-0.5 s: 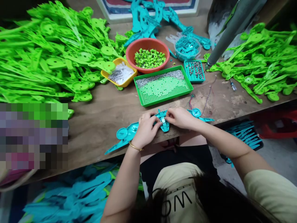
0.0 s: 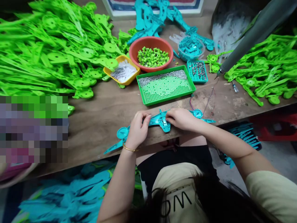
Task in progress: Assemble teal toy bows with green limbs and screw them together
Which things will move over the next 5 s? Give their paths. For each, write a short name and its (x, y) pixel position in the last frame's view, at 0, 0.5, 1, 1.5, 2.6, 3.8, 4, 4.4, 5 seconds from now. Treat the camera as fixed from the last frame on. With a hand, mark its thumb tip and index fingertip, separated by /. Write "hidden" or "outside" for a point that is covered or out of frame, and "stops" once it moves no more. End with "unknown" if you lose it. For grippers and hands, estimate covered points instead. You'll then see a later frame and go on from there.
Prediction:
teal toy bow body: (161, 120) (161, 120) (161, 121) (162, 120) (162, 119) (165, 120) (169, 120) (169, 120) (179, 111)
thin red wire: (209, 100) (209, 100) (209, 100) (209, 100) (146, 118) (108, 137) (112, 134) (117, 132) (147, 117)
left hand: (150, 116)/(150, 119) (150, 117)/(150, 119) (146, 116)/(147, 117) (146, 114)/(147, 117) (124, 115)/(123, 117) (92, 138)/(86, 143) (94, 137)/(88, 140) (129, 159)/(128, 154) (132, 139)/(132, 133)
right hand: (167, 118)/(168, 120) (172, 123)/(169, 123) (173, 125)/(171, 125) (174, 126)/(172, 126) (191, 125)/(199, 105) (197, 112)/(193, 108) (198, 102)/(194, 96) (126, 133)/(127, 130) (140, 118)/(135, 116)

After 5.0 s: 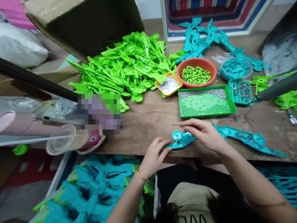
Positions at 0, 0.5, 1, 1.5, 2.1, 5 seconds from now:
teal toy bow body: (221, 131) (223, 135) (232, 135) (232, 134) (229, 136) (219, 129)
green plastic bow limb: hidden hidden (171, 128) (171, 136) (172, 138) (172, 139)
thin red wire: (180, 126) (183, 129) (196, 123) (189, 126) (172, 135) (180, 129)
left hand: (167, 144)/(168, 138) (144, 91)/(141, 89) (191, 142)/(188, 132) (191, 147)/(189, 137) (164, 138)/(164, 136) (157, 137)/(155, 135)
right hand: (183, 129)/(178, 126) (187, 131)/(185, 133) (200, 128)/(197, 128) (195, 132)/(193, 133) (181, 138)/(181, 135) (220, 130)/(218, 130)

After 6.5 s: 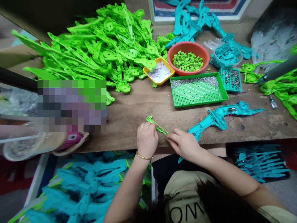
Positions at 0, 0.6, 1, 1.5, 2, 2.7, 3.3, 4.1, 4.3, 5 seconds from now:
green plastic bow limb: (164, 132) (168, 132) (168, 136) (168, 136) (167, 136) (168, 137) stops
thin red wire: (162, 131) (167, 132) (169, 132) (168, 133) (167, 135) (167, 134) (169, 134) stops
left hand: (155, 127)/(157, 127) (162, 132)/(167, 126) (162, 136)/(167, 131) (163, 137)/(167, 131) (161, 136)/(168, 132) (165, 133)/(167, 134) (164, 135)/(167, 132) (167, 133)/(167, 133) stops
right hand: (168, 140)/(166, 139) (172, 141)/(168, 139) (174, 134)/(171, 131) (171, 134)/(169, 133) (174, 140)/(174, 140) (170, 138)/(170, 136) (174, 139)/(175, 140) (175, 137)/(174, 138) (175, 136)/(174, 137) (173, 138)/(173, 138)

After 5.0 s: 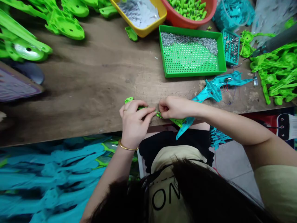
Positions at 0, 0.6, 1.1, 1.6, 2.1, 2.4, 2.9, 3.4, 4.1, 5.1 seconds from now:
teal toy bow body: (212, 90) (212, 90) (212, 90) (212, 90) (212, 90) (212, 90) (212, 90) (212, 90) (215, 87) (217, 95)
green plastic bow limb: (158, 115) (155, 112) (158, 114) (155, 112) (156, 112) (156, 113) (154, 108) (157, 108) (158, 107) (158, 103)
thin red wire: (158, 113) (155, 111) (159, 114) (169, 116) (170, 116) (171, 115) (171, 111) (173, 111) (182, 108) (186, 101)
left hand: (156, 111)/(155, 110) (144, 115)/(145, 106) (143, 113)/(146, 111) (163, 123)/(169, 118) (164, 122)/(170, 119) (164, 123)/(170, 119) (163, 118)/(168, 114) (164, 117)/(168, 114) (189, 121)/(184, 107) (186, 119)/(185, 108)
right hand: (163, 115)/(164, 115) (163, 116)/(164, 114) (173, 124)/(169, 123) (176, 122)/(172, 120) (175, 123)/(172, 122) (177, 115)/(178, 116) (177, 115)/(176, 115) (187, 120)/(178, 115) (186, 117)/(181, 115) (188, 106)/(187, 107)

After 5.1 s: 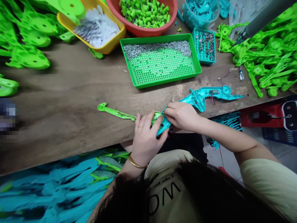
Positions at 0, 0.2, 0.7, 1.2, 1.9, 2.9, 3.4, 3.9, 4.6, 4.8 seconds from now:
green plastic bow limb: (132, 118) (132, 117) (136, 115) (136, 116) (136, 115) (137, 117) (137, 117) (137, 117) (136, 112) (134, 112)
translucent curved plastic strip: hidden hidden hidden hidden hidden hidden hidden (201, 105) (130, 115) (125, 113)
thin red wire: (162, 111) (163, 112) (167, 110) (168, 108) (176, 105) (166, 113) (166, 113) (166, 113) hidden hidden
left hand: (166, 129)/(163, 118) (166, 128)/(162, 116) (172, 126)/(169, 115) (171, 126)/(168, 115) (169, 125)/(167, 114) unknown
right hand: (165, 115)/(167, 115) (168, 119)/(169, 119) (171, 114)/(171, 115) (172, 107)/(173, 109) (182, 101)/(182, 103) unknown

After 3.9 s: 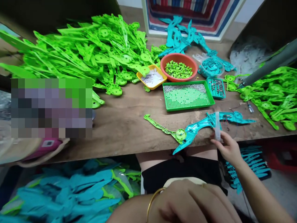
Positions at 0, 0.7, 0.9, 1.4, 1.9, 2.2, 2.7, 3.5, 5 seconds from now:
translucent curved plastic strip: (218, 127) (161, 128) (157, 127) (162, 133) (161, 134) (162, 133) (162, 134) (163, 134) (165, 135)
right hand: (214, 139)/(214, 131) (170, 142)/(168, 131) (165, 138)/(163, 129) (174, 142)/(176, 127) (175, 141)/(178, 131) (176, 141)/(179, 134) (178, 134)/(179, 134) (178, 133)/(178, 132) (179, 133)/(177, 129)

